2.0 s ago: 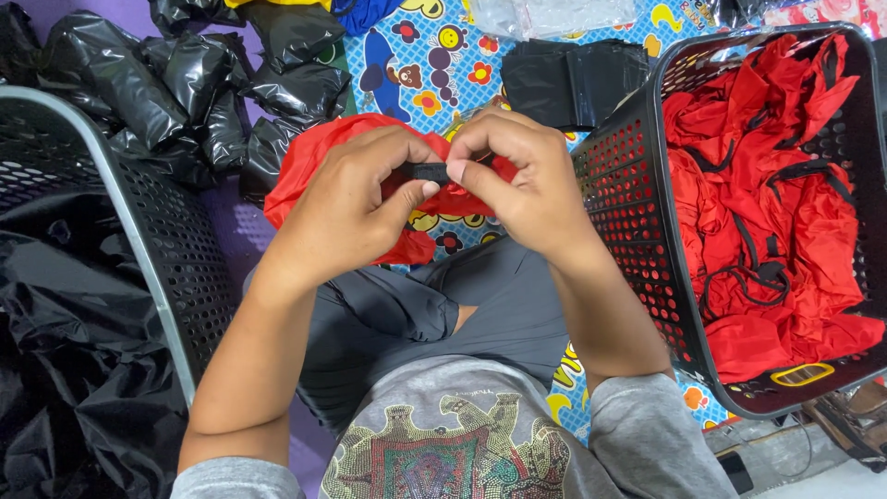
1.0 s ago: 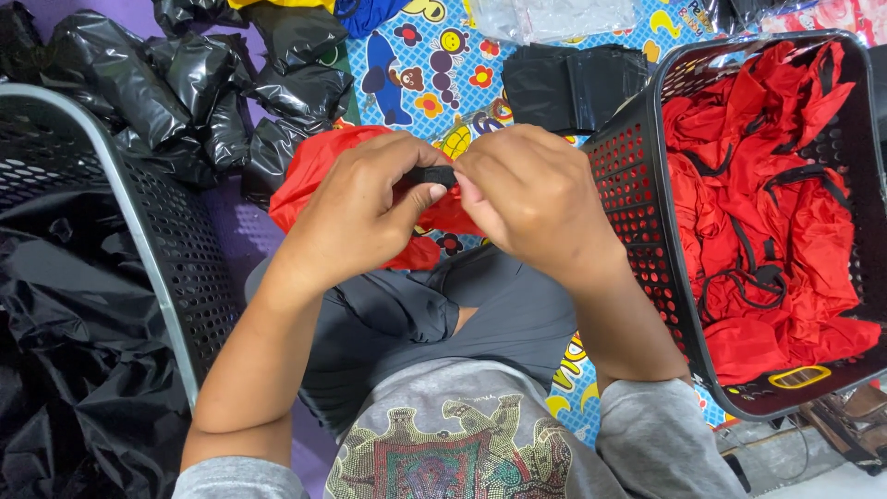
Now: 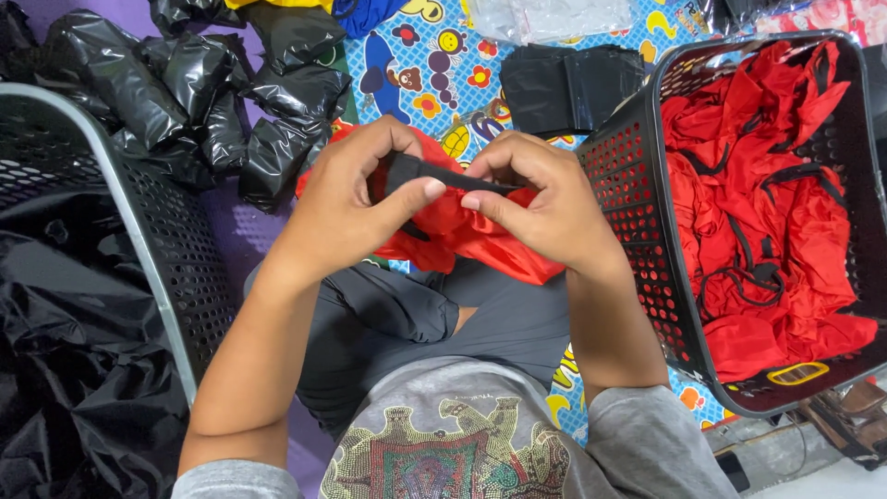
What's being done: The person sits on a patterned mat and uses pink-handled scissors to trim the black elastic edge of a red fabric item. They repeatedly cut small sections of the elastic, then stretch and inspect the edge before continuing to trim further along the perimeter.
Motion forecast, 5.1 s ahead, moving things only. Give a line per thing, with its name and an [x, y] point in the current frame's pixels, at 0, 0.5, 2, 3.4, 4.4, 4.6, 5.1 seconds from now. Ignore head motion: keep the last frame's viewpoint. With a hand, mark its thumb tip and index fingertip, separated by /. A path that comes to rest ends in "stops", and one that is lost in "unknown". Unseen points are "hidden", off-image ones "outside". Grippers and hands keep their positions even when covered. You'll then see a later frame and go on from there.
red fabric cover with black elastic edge: [455, 222] [452, 220] [467, 191] [455, 183] [418, 148] stops
left hand: [441, 181]/[418, 176] [414, 158]/[411, 158] [411, 174]/[408, 189] [373, 173]/[366, 174] [416, 174]/[412, 161] [410, 177]/[418, 168] [379, 179]/[386, 169]
right hand: [461, 195]/[473, 185] [507, 187]/[516, 183] [598, 180]/[584, 196] [571, 185]/[562, 196] [471, 274]/[469, 261] [497, 238]/[466, 240] [529, 181]/[527, 190]

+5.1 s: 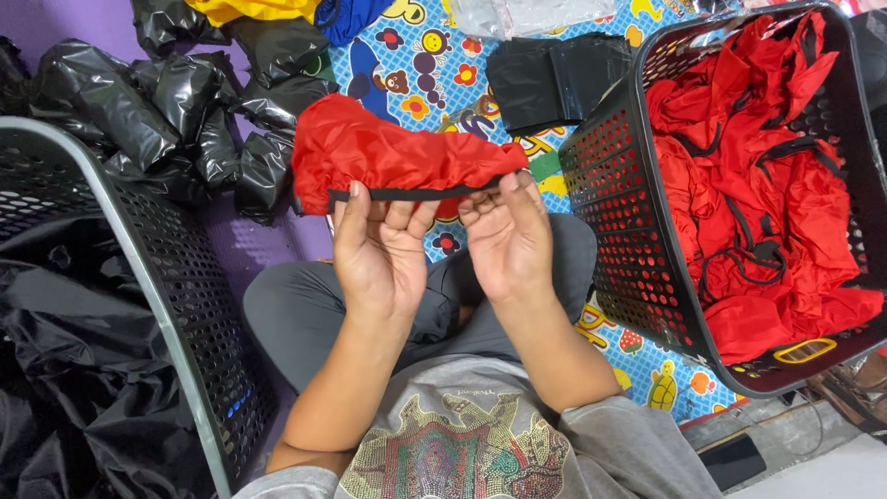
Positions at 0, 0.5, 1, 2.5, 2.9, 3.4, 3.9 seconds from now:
red fabric cover with black elastic edge: [395, 157] [432, 160] [418, 165] [446, 232] [448, 236] [451, 196] [455, 194]
left hand: [355, 185]/[362, 174] [318, 193]/[322, 174] [336, 206]/[331, 181] [408, 189]/[411, 216] [412, 195]/[411, 214] [396, 163]/[396, 196] [375, 185]/[372, 219]
right hand: [508, 176]/[507, 185] [561, 169]/[577, 184] [528, 188]/[546, 205] [533, 175]/[522, 189] [515, 206]/[500, 187] [545, 168]/[539, 170] [581, 181]/[569, 203]

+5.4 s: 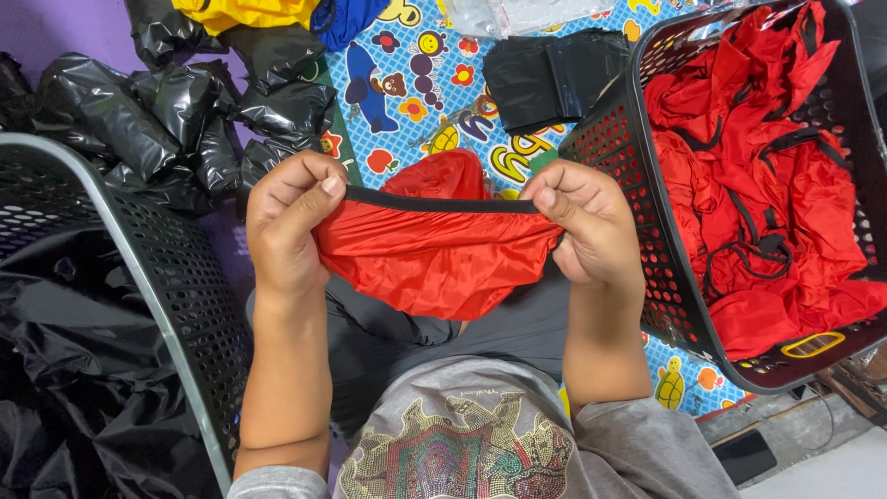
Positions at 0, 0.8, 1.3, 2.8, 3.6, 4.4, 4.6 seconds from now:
red fabric cover with black elastic edge: [437, 243] [447, 246] [447, 204] [422, 180] [415, 179] [373, 178] [371, 186]
left hand: [337, 181]/[342, 185] [395, 207]/[380, 205] [389, 199]/[376, 194] [414, 187]/[401, 175] [341, 187]/[311, 174] [340, 198]/[322, 173] [305, 194]/[287, 165]
right hand: [539, 188]/[530, 197] [531, 191]/[523, 192] [552, 181]/[545, 173] [483, 197]/[485, 198] [549, 189]/[532, 191] [453, 178]/[454, 174] [534, 142]/[531, 152]

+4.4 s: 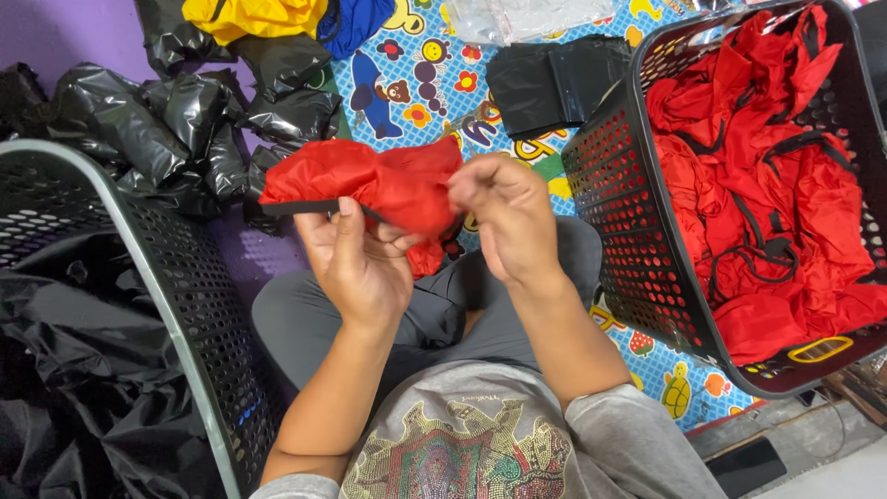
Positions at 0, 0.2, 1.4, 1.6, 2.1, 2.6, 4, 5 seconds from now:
red fabric cover with black elastic edge: [377, 183] [375, 191] [398, 194] [397, 191] [392, 190] [424, 175] [439, 231] [458, 203]
left hand: [345, 203]/[328, 178] [311, 199]/[294, 171] [271, 218]/[265, 201] [264, 217]/[260, 199] [250, 218]/[256, 204] [422, 251]/[407, 238] [365, 221]/[385, 227] [433, 211]/[437, 205]
right hand: [456, 183]/[456, 179] [535, 147]/[532, 157] [535, 191]/[524, 201] [543, 187]/[530, 198] [508, 196]/[507, 204] [498, 188]/[495, 200] [513, 203]/[501, 205] [467, 235]/[466, 205]

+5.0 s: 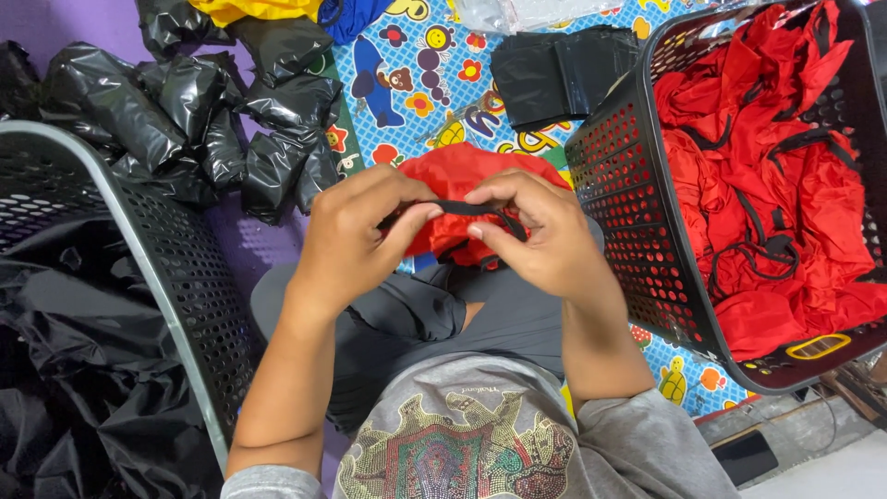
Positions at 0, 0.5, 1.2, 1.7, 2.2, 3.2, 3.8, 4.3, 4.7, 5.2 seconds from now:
red fabric cover with black elastic edge: [460, 194] [452, 142] [453, 150] [478, 165] [405, 150] [377, 164] [399, 163] [381, 156] [368, 140] [344, 144]
left hand: [436, 201]/[439, 195] [352, 181]/[364, 200] [315, 179]/[325, 206] [438, 227]/[450, 239] [433, 198]/[429, 184] [427, 207]/[418, 200] [425, 206]/[419, 200] [376, 186]/[374, 186] [342, 183]/[343, 184] [354, 189]/[350, 180]
right hand: [468, 226]/[469, 196] [552, 178]/[544, 193] [554, 182]/[553, 208] [519, 187]/[509, 199] [461, 200]/[484, 191] [448, 193]/[451, 200] [453, 199]/[448, 200] [542, 131]/[522, 154] [489, 194]/[494, 201] [481, 206]/[490, 202]

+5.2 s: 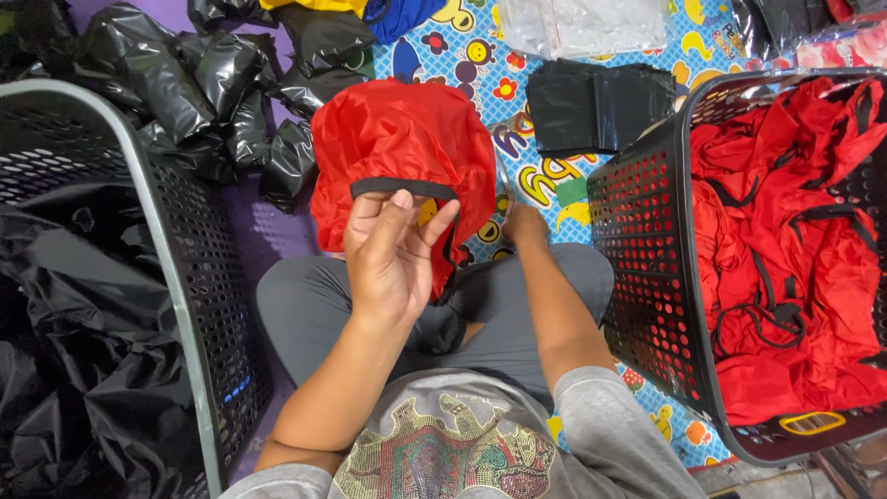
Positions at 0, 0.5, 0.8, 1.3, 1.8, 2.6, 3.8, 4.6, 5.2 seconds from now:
red fabric cover with black elastic edge: [402, 152] [380, 136] [391, 153] [394, 145] [403, 157] [406, 162] [411, 172] [411, 167] [395, 155]
pink-handled scissors: [507, 201] [523, 190] [529, 239] [505, 239] [506, 234] [538, 231] [555, 232] [527, 233] [529, 238]
right hand: [505, 223]/[514, 221] [518, 207]/[522, 194] [502, 281]/[539, 241] [506, 277]/[528, 255] [518, 264]/[534, 252] [533, 263]/[560, 253] [561, 258]/[580, 249] [551, 260]/[562, 245] [543, 274]/[558, 261]

